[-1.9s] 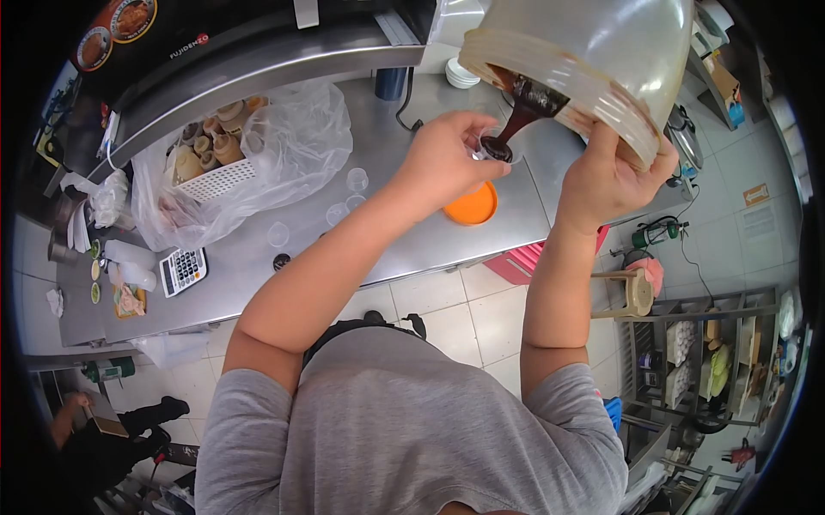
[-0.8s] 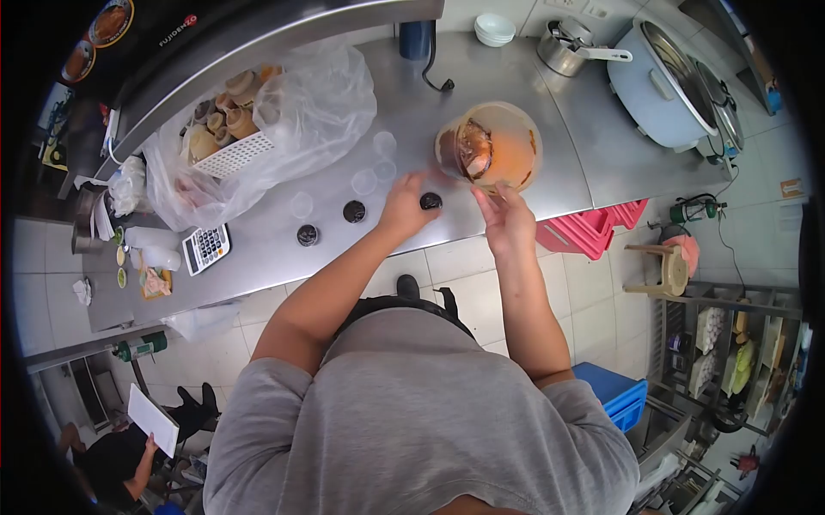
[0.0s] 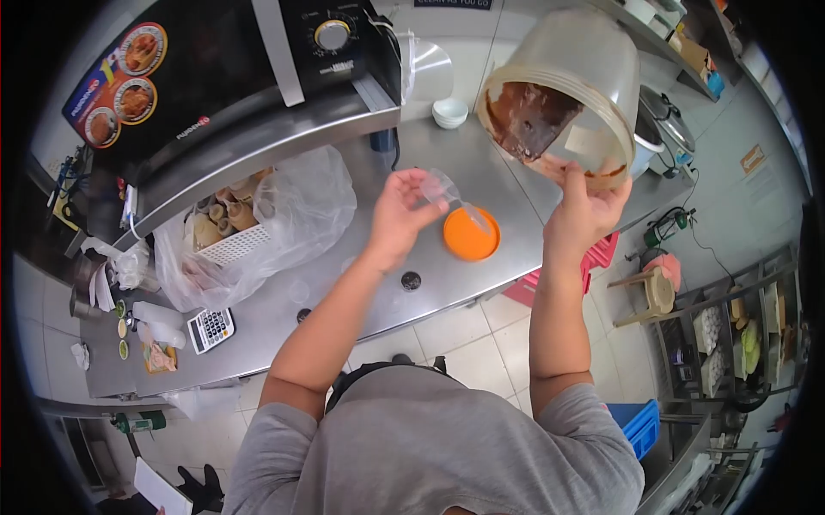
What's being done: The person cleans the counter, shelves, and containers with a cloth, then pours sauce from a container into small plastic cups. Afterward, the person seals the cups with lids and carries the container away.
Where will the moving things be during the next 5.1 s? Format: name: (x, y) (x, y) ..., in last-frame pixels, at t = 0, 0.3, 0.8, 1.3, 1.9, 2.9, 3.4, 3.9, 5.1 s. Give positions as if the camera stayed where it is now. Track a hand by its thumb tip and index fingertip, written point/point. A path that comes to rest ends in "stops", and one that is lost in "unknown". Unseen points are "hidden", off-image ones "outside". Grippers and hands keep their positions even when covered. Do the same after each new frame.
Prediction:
large translucent sauce container: (565, 97) (497, 39) (500, 18) (478, 22) (464, 54) (414, 108) (388, 130) (369, 145) (514, 177)
small clear hinged-lid sauce cup: (436, 188) (446, 161) (441, 154) (434, 153) (433, 174) (385, 233) (326, 255) (316, 279) (479, 243)
left hand: (443, 208)/(426, 170) (468, 188)/(451, 142) (466, 177)/(439, 128) (464, 177)/(430, 130) (457, 192)/(428, 147) (411, 244)/(384, 202) (351, 273)/(329, 235) (356, 282)/(340, 244) (492, 256)/(475, 230)
right hand: (575, 165)/(597, 160) (539, 103)/(569, 104) (549, 63)/(579, 62) (534, 64)/(561, 71) (500, 108)/(542, 113) (431, 192)/(461, 191) (372, 226)/(391, 213) (370, 249)/(398, 250) (533, 195)/(526, 197)

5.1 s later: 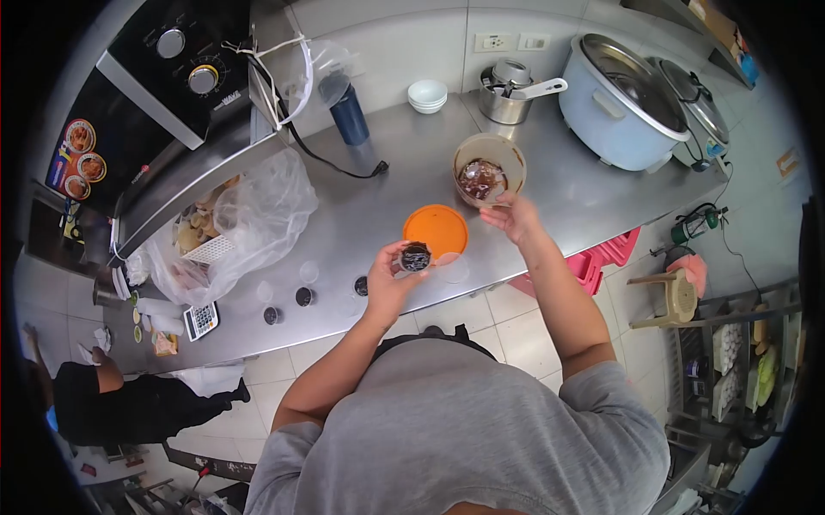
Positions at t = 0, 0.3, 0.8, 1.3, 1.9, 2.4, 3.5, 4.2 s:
small clear hinged-lid sauce cup: (362, 286) (362, 286) (362, 286) (362, 286) (362, 286) (362, 290) (329, 265) (343, 248)
small clear hinged-lid sauce cup: (414, 257) (392, 256) (400, 253) (399, 268) (350, 251) stops
left hand: (427, 274)/(409, 244) (403, 273)/(380, 245) (406, 267)/(387, 245) (392, 267)/(369, 252) (351, 309)/(320, 294) (360, 297)/(342, 283) (306, 299)/(277, 268) (303, 305)/(280, 273)
right hand: (498, 195)/(493, 196) (462, 227)/(456, 229) (401, 229)/(399, 228) (396, 262)/(392, 236) (370, 293)/(353, 262) (366, 295)/(355, 266) (313, 262)/(317, 241) (297, 285)/(300, 276)

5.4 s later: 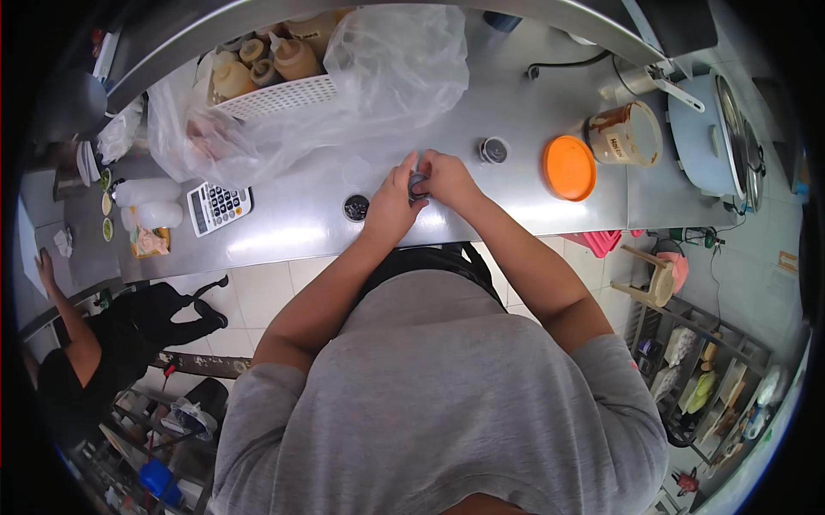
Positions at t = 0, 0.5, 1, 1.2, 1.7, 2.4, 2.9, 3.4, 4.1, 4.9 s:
large translucent sauce container: (624, 135) (624, 135) (624, 135) (624, 135) (624, 135) (624, 135) (624, 135) (616, 152) (467, 295) (296, 442)
round orange lid: (569, 167) (569, 167) (569, 167) (569, 167) (569, 167) (569, 167) (569, 167) (569, 167) (611, 168) (364, 273)
small clear hinged-lid sauce cup: (418, 187) (429, 183) (505, 145) stops
small clear hinged-lid sauce cup: (357, 207) (357, 208) (365, 207) (371, 207) (378, 207) (483, 165) (514, 149) (512, 143) (509, 134) (509, 134)
left hand: (425, 204)/(413, 153) (374, 222)/(350, 175) (377, 225)/(336, 182) (378, 227)/(345, 179) (381, 226)/(355, 181) (488, 189)/(486, 125) (531, 163)/(535, 110) (630, 150)/(619, 138) (456, 374)/(449, 326) (320, 456)/(316, 450)
right hand: (416, 191)/(426, 172) (435, 190)/(429, 163) (419, 166)/(435, 130) (399, 169)/(398, 160) (372, 203)/(381, 179) (544, 181)/(548, 165) (665, 162)/(663, 161) (670, 156)/(674, 138) (633, 159)/(632, 163) (382, 281)/(371, 270)

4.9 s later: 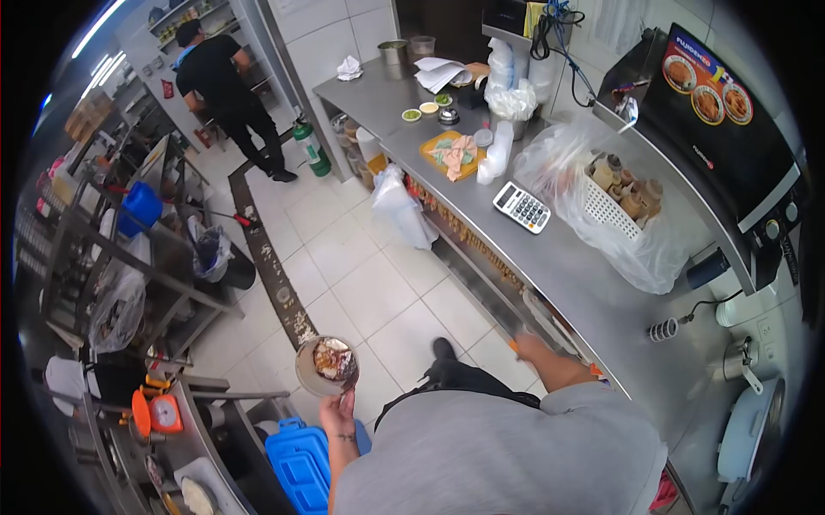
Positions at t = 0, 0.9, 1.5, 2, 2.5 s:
large translucent sauce container: (327, 364) (243, 217) (227, 176) (221, 211) (211, 127)
round orange lid: (514, 345) (294, 172) (258, 130) (242, 110) (273, 110)
left hand: (334, 395)/(333, 389) (261, 309)/(262, 311) (222, 184)/(223, 184) (220, 194)/(221, 197) (206, 130)/(206, 131)
right hand: (518, 361)/(519, 348) (296, 169)/(296, 164) (336, 163)/(342, 161) (244, 108)/(244, 106) (273, 109)/(276, 108)

